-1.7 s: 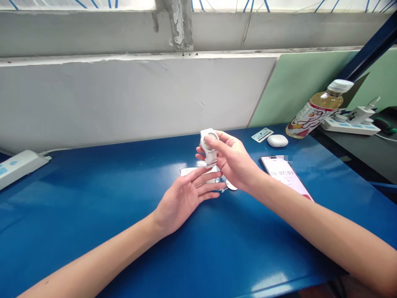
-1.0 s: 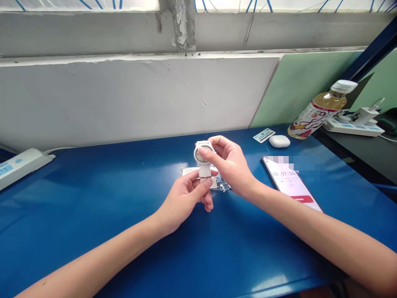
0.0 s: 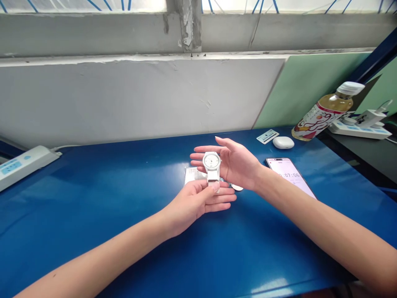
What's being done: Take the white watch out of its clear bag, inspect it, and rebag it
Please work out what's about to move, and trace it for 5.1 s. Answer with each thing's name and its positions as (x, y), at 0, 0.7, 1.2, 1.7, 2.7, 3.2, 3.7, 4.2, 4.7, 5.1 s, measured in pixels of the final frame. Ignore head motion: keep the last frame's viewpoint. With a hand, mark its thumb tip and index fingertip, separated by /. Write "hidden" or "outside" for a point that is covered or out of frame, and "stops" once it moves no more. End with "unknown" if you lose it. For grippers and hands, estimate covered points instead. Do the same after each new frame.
white wristwatch: (212, 165) (212, 157) (212, 171) (216, 171) (233, 174) (230, 177) (224, 175) (224, 173) hidden hidden
clear bag with white card and round tag: (198, 175) (198, 175) (198, 175) (212, 181) (207, 175) stops
left hand: (224, 183)/(231, 187) (214, 169)/(219, 173) (205, 178)/(214, 166) (211, 186)/(215, 163) (209, 182)/(209, 169) stops
right hand: (214, 137)/(199, 149) (209, 140)/(201, 143) (228, 182)/(210, 168) (237, 176)/(220, 169) (244, 172)/(235, 174) (244, 182)/(230, 177) (241, 180)/(228, 178) (238, 181)/(225, 171) (230, 193)/(219, 160) (229, 201)/(217, 168)

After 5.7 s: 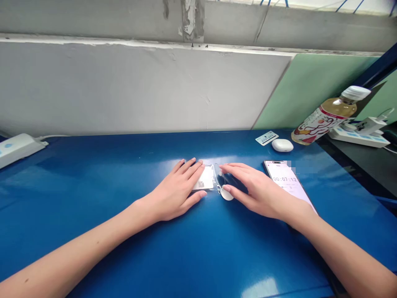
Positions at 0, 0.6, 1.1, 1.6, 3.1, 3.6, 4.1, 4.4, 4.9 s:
white wristwatch: hidden hidden hidden hidden hidden hidden (225, 171) (219, 182) (217, 182)
clear bag with white card and round tag: (205, 178) (204, 178) (205, 179) (206, 180) (204, 179) (210, 178) (222, 175) (220, 187) (218, 187)
left hand: (206, 193)/(207, 168) (204, 191)/(207, 169) (203, 190)/(208, 170) (203, 190)/(209, 169) (204, 191)/(209, 169) (201, 188)/(207, 167) (203, 197)/(200, 154) (205, 211)/(211, 164) (203, 206)/(208, 168)
right hand: (227, 188)/(220, 169) (220, 199)/(212, 175) (214, 199)/(209, 179) (214, 199)/(206, 176) (219, 186)/(208, 176) (230, 174)/(223, 174) (237, 160)/(233, 163) (230, 168)/(224, 168) (225, 203)/(218, 165)

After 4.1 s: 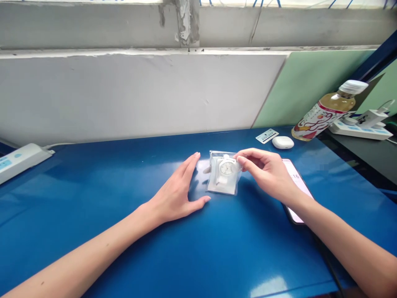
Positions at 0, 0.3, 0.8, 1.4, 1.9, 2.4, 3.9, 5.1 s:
white wristwatch: (226, 171) (221, 181) (219, 181) (215, 180) (213, 178) (214, 178) (218, 176) (214, 173)
clear bag with white card and round tag: (223, 174) (222, 186) (220, 186) (217, 185) (215, 181) (215, 181) (214, 176) (213, 174)
left hand: (206, 197)/(201, 155) (209, 210)/(212, 164) (207, 206)/(209, 168) (204, 205)/(209, 166) (203, 200)/(207, 165) (208, 202)/(207, 166) (207, 192)/(200, 166) (200, 187)/(196, 165)
right hand: (238, 159)/(234, 162) (231, 167)/(225, 167) (228, 201)/(219, 165) (224, 199)/(216, 168) (225, 202)/(216, 160) (226, 203)/(219, 160) (231, 181)/(225, 162) (233, 186)/(222, 162)

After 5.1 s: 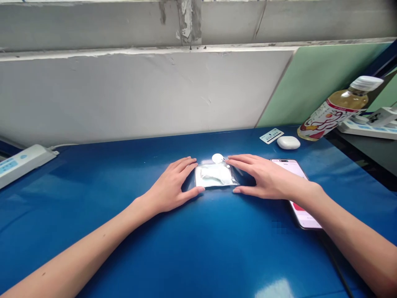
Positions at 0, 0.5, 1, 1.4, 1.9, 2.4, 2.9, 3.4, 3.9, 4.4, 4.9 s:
white wristwatch: (217, 175) hidden hidden hidden hidden hidden hidden hidden hidden hidden (235, 179)
left hand: (203, 189)/(199, 165) (198, 188)/(198, 151) (204, 189)/(198, 164) (205, 189)/(199, 163) (204, 188)/(199, 161) (206, 192)/(200, 164) (205, 192)/(200, 165) (203, 192)/(200, 167) (202, 191)/(197, 167) (203, 188)/(198, 165) (203, 192)/(199, 168)
right hand: (236, 188)/(225, 163) (236, 166)/(227, 159) (233, 191)/(226, 161) (232, 188)/(227, 160) (227, 182)/(225, 162) (231, 175)/(225, 169) (236, 174)/(222, 168) (237, 174)/(226, 166) (234, 175)/(229, 175) (230, 178)/(225, 165) (228, 181)/(223, 175)

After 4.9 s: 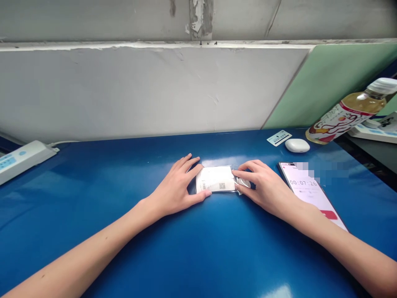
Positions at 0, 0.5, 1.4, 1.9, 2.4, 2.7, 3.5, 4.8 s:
white wristwatch: (242, 181) (241, 180) (239, 177) (243, 178) (243, 165) (263, 145) (243, 165) (207, 151)
left hand: (209, 195)/(205, 169) (210, 194)/(203, 168) (209, 192)/(203, 167) (208, 192)/(203, 166) (207, 189)/(204, 167) (207, 191)/(205, 166) (212, 187)/(222, 161) (223, 177)/(236, 181)
right hand: (235, 183)/(230, 177) (237, 183)/(233, 179) (236, 181)/(231, 178) (237, 184)/(234, 175) (245, 170)/(241, 166) (270, 149)/(262, 140) (244, 171)/(235, 156) (217, 125)/(191, 138)

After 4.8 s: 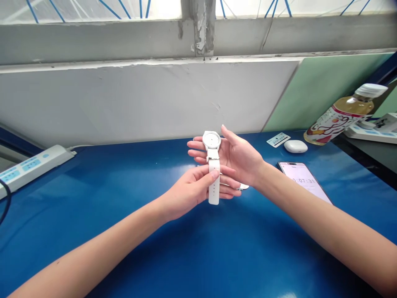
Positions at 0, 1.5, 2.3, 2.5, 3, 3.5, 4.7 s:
white wristwatch: (212, 149) (215, 143) (211, 149) (213, 147) (234, 125) (213, 146) (211, 161)
left hand: (227, 170)/(238, 175) (225, 174)/(233, 180) (220, 177)/(231, 183) (221, 179)/(233, 183) (225, 180)/(244, 199) (216, 165)/(222, 154) (226, 171)/(232, 182)
right hand: (220, 127)/(197, 138) (217, 128)/(207, 133) (205, 146)/(194, 148) (207, 145)/(198, 145) (240, 110)/(227, 115) (208, 135)/(205, 142) (210, 132)/(193, 153)

